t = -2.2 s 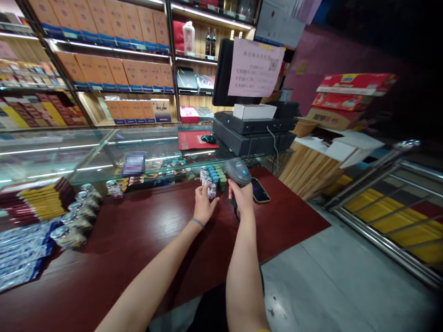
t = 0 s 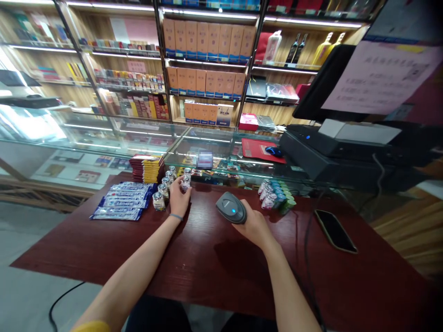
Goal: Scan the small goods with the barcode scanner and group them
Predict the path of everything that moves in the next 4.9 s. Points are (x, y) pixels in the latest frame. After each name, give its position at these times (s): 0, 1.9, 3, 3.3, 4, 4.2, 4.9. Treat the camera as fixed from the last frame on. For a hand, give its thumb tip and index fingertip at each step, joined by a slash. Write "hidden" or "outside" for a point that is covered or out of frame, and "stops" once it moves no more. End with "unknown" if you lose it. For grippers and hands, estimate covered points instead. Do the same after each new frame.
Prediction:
gray barcode scanner: (231, 209) (288, 197) (301, 199) (264, 200) (226, 217) (228, 215) (232, 211)
small pink candy jar: (269, 201) (269, 201) (241, 196) (203, 193) (192, 191) (188, 189) (183, 185)
left hand: (191, 188)/(184, 177) (238, 192)/(233, 178) (242, 197)/(238, 185) (202, 190)/(203, 182) (189, 187)/(191, 180) (189, 189)/(182, 178) (186, 189)/(183, 180)
right hand: (233, 221)/(233, 207) (280, 204)/(282, 196) (289, 204)/(292, 203) (258, 210)/(264, 194) (229, 229)/(229, 214) (232, 227)/(231, 213) (234, 224)/(235, 212)

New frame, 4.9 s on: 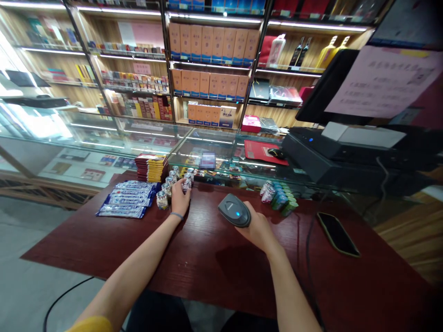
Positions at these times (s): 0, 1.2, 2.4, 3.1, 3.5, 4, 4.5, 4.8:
gray barcode scanner: (235, 211) (297, 199) (291, 200) (222, 222) (229, 215) (236, 211) stops
small pink candy jar: (268, 195) (268, 195) (222, 190) (194, 194) (193, 189) (182, 193) stops
left hand: (189, 189)/(186, 180) (248, 196)/(246, 181) (220, 187)/(215, 176) (191, 185)/(195, 182) (193, 186)/(191, 173) (187, 197)/(180, 189) (188, 196)/(182, 187) (188, 196)/(182, 185)
right hand: (236, 223)/(237, 211) (291, 205)/(293, 201) (281, 205)/(285, 202) (228, 232)/(228, 222) (230, 226)/(231, 215) (236, 223)/(239, 213) stops

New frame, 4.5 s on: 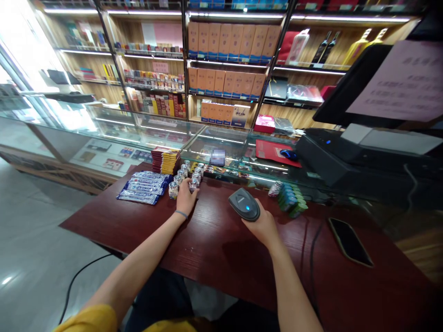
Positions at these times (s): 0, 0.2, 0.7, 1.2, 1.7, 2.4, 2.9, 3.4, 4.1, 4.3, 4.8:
gray barcode scanner: (244, 206) (245, 206) (264, 200) (318, 204) (332, 209) (285, 200) (234, 217) (240, 211) (243, 209) (243, 209) (251, 205)
small pink candy jar: (275, 189) (275, 189) (275, 189) (275, 189) (275, 189) (227, 187) (207, 189) (209, 187) (190, 192) stops
left hand: (197, 189)/(192, 180) (198, 189)/(192, 177) (217, 193)/(215, 181) (267, 194)/(267, 181) (278, 194)/(281, 183) (226, 186)/(223, 173) (203, 184)/(208, 178) (208, 187)/(205, 173) (193, 197)/(189, 188) (193, 197)/(189, 188) (198, 198)/(194, 187)
right hand: (243, 216)/(246, 207) (244, 216)/(247, 206) (259, 209)/(263, 197) (307, 206)/(309, 210) (316, 209)/(316, 216) (275, 207)/(281, 199) (235, 227)/(238, 218) (240, 221)/(242, 210) (242, 220)/(245, 210) (242, 220)/(245, 210) (249, 216)/(251, 203)

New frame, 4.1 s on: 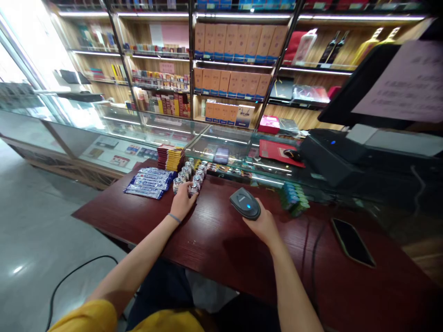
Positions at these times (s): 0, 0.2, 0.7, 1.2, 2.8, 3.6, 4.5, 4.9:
gray barcode scanner: (245, 205) (245, 205) (253, 202) (311, 202) hidden (238, 213) (262, 205) (268, 207)
blue-green gum pack: hidden hidden hidden hidden (219, 186) (215, 184) (217, 171) (216, 170)
left hand: (196, 193)/(193, 184) (196, 193)/(193, 184) (201, 194)/(197, 183) (269, 200)/(269, 187) (220, 182)/(219, 175) (215, 180)/(216, 175) (221, 175)/(216, 169) (220, 172)/(215, 168)
right hand: (244, 215)/(246, 206) (244, 216)/(246, 206) (251, 212)/(253, 199) (297, 206)/(299, 209) unknown

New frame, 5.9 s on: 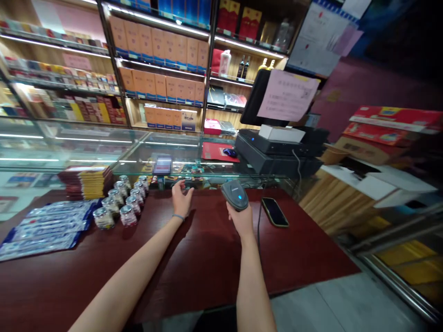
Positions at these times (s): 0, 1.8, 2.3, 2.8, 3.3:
gray barcode scanner: (235, 196) (188, 224) (189, 222) (197, 215) (200, 214)
blue-green gum pack: hidden (159, 201) (161, 202) (157, 190) (159, 183)
left hand: (192, 189)/(185, 181) (157, 197)/(158, 192) (158, 198)/(156, 190) (163, 192)/(156, 183) (164, 186)/(158, 182)
right hand: (226, 203)/(230, 203) (194, 233)/(191, 217) (195, 231)/(194, 219) (198, 224)/(201, 217) (201, 223)/(203, 215)

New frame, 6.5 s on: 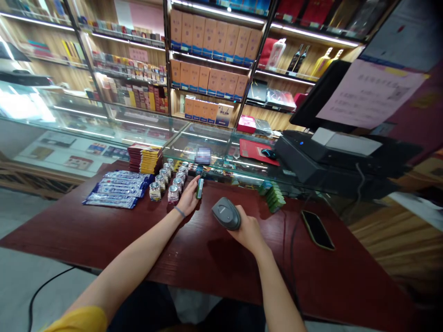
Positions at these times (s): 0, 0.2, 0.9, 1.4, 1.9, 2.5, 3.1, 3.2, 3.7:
gray barcode scanner: (226, 214) (229, 213) (236, 211) (237, 210) (261, 200) (313, 209) (314, 210) (311, 208) (262, 202)
blue-green gum pack: (200, 188) (198, 184) (197, 175) stops
blue-green gum pack: hidden hidden hidden hidden hidden (267, 187) (265, 186) (261, 187) (212, 188)
left hand: (200, 183)/(200, 176) (202, 186)/(197, 176) (201, 178)/(195, 174) (203, 178)/(196, 172) (218, 181)/(213, 172) (263, 192)/(265, 181) (266, 192)/(265, 184) (262, 191)/(260, 182) (212, 187)/(212, 180)
right hand: (229, 225)/(230, 212) (230, 223)/(233, 211) (236, 220)/(239, 212) (238, 220)/(239, 211) (256, 208)/(260, 200) (300, 211)/(298, 214) (302, 211)/(300, 216) (298, 209)/(297, 215) (255, 209)/(261, 201)

